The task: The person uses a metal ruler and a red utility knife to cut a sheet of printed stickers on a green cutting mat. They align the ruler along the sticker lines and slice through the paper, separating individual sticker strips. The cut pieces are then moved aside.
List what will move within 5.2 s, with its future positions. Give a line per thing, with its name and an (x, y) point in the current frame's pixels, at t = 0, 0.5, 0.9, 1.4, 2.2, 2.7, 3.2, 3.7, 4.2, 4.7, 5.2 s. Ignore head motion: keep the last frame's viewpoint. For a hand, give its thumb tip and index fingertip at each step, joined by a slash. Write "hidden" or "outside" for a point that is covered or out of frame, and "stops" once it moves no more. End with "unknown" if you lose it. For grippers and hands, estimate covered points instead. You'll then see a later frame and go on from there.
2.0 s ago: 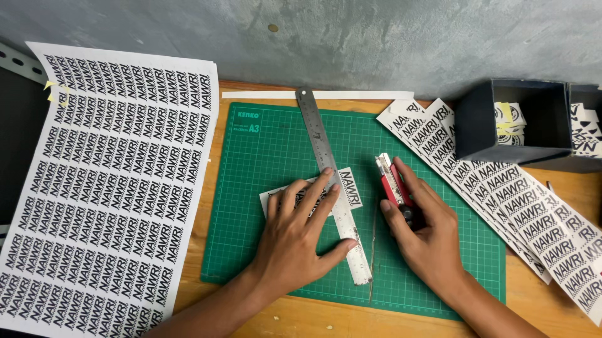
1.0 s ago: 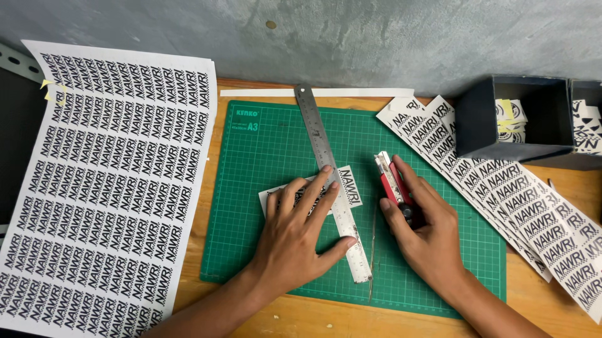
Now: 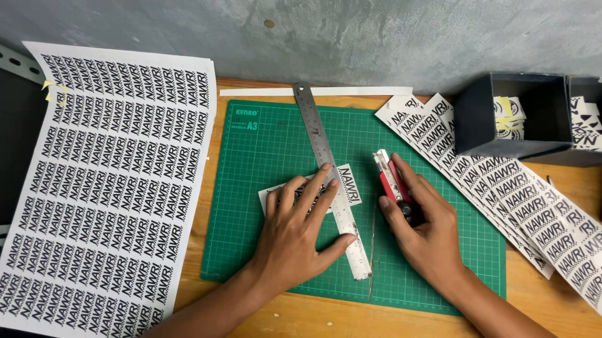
red utility knife: (393, 186) (394, 185) (393, 186) (393, 186) (376, 183) (372, 185) (358, 191) (348, 187) (353, 182) (352, 188) (343, 190)
left hand: (355, 236)/(338, 183) (355, 237)/(337, 183) (355, 237)/(337, 183) (356, 237)/(337, 183) (354, 240)/(333, 187) (350, 241)/(332, 188) (347, 245)/(331, 191) (347, 244)/(330, 195) (348, 245)/(330, 195) (347, 244)/(330, 195) (345, 244)/(330, 200)
right hand: (383, 200)/(394, 157) (383, 200)/(394, 157) (383, 199)/(393, 158) (383, 201)/(393, 157) (381, 205)/(377, 161) (376, 207)/(374, 170) (363, 212)/(359, 174) (361, 206)/(349, 172) (356, 207)/(359, 164) (354, 209)/(356, 173) (349, 213)/(344, 176)

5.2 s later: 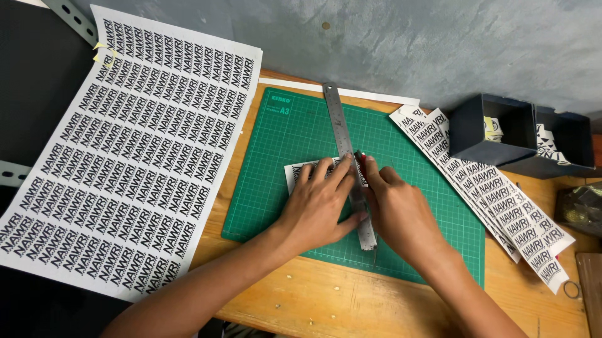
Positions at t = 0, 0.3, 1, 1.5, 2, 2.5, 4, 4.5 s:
red utility knife: (364, 171) (365, 182) (375, 199) (397, 188) (386, 179) (376, 173) (378, 167) (375, 171)
right hand: (367, 191)/(366, 159) (372, 206)/(367, 173) (373, 221)/(372, 183) (391, 206)/(395, 173) (381, 193)/(384, 164) (374, 190)/(370, 164) (377, 185)/(368, 171) (371, 190)/(366, 171)

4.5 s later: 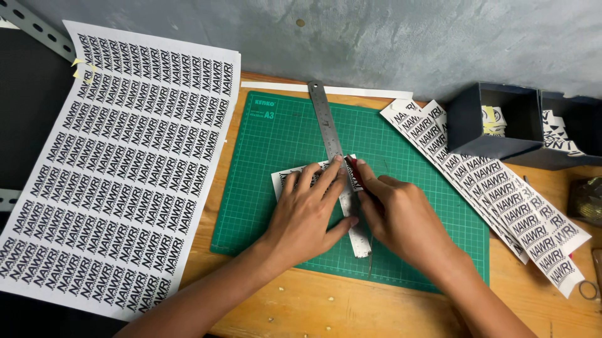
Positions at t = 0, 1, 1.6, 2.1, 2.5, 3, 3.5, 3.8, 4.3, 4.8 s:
metal ruler: (339, 168) (335, 177) stops
red utility knife: (358, 177) (408, 188) hidden hidden hidden (406, 190) stops
single NAWRI sticker: hidden (355, 172) (355, 172) (355, 173) (364, 166) (363, 163) stops
left hand: (353, 221)/(344, 176) (354, 230)/(337, 188) (349, 229)/(338, 187) (353, 225)/(343, 183) (354, 222)/(345, 177) (356, 221)/(345, 175) (356, 218)/(346, 176) (356, 218)/(347, 176) (362, 216)/(351, 165) (361, 218)/(344, 168)
right hand: (361, 196)/(354, 174) (414, 209)/(417, 179) (361, 187)/(347, 144) (362, 186)/(343, 146) (361, 176)/(351, 131) (370, 170)/(366, 123) (371, 172)/(364, 134) (393, 160)/(384, 139) (381, 185)/(381, 158) (364, 166)/(365, 151)

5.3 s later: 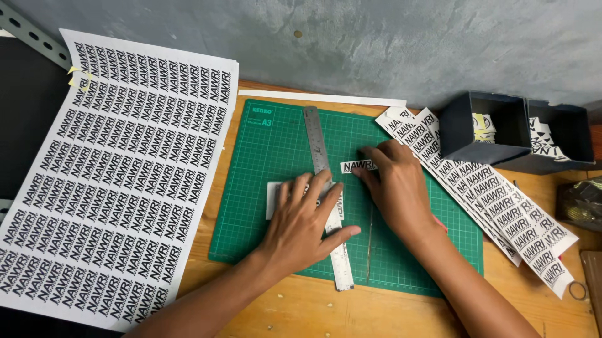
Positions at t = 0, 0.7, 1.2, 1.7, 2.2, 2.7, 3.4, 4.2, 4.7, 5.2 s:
metal ruler: (327, 197) (328, 197) (329, 198) (329, 198) (329, 198) (329, 198) (330, 198) (347, 185) stops
red utility knife: (431, 216) (431, 216) (431, 216) (431, 216) (431, 216) (431, 216) (409, 203) (424, 189) (397, 190) (380, 173)
short NAWRI sticker strip: (305, 201) (305, 199) (307, 197) (307, 197) (307, 197) (307, 197) (317, 198) (333, 194) stops
single NAWRI sticker: (358, 166) (359, 166) (359, 153) (376, 175) (551, 143) hidden hidden hidden hidden hidden
left hand: (359, 232)/(341, 186) (367, 227)/(343, 173) (356, 213)/(341, 156) (369, 237)/(359, 168) (533, 242)/(562, 179) (554, 210)/(575, 153) (341, 237)/(324, 183) (360, 219)/(350, 174) stops
right hand: (356, 171)/(362, 152) (363, 176)/(369, 138) (379, 153)/(384, 124) (400, 191)/(396, 164) (542, 167)/(546, 162) (572, 164)/(577, 162) (401, 214)/(411, 194) (410, 197)/(422, 174) (382, 199)/(389, 172) (366, 188)/(373, 163)

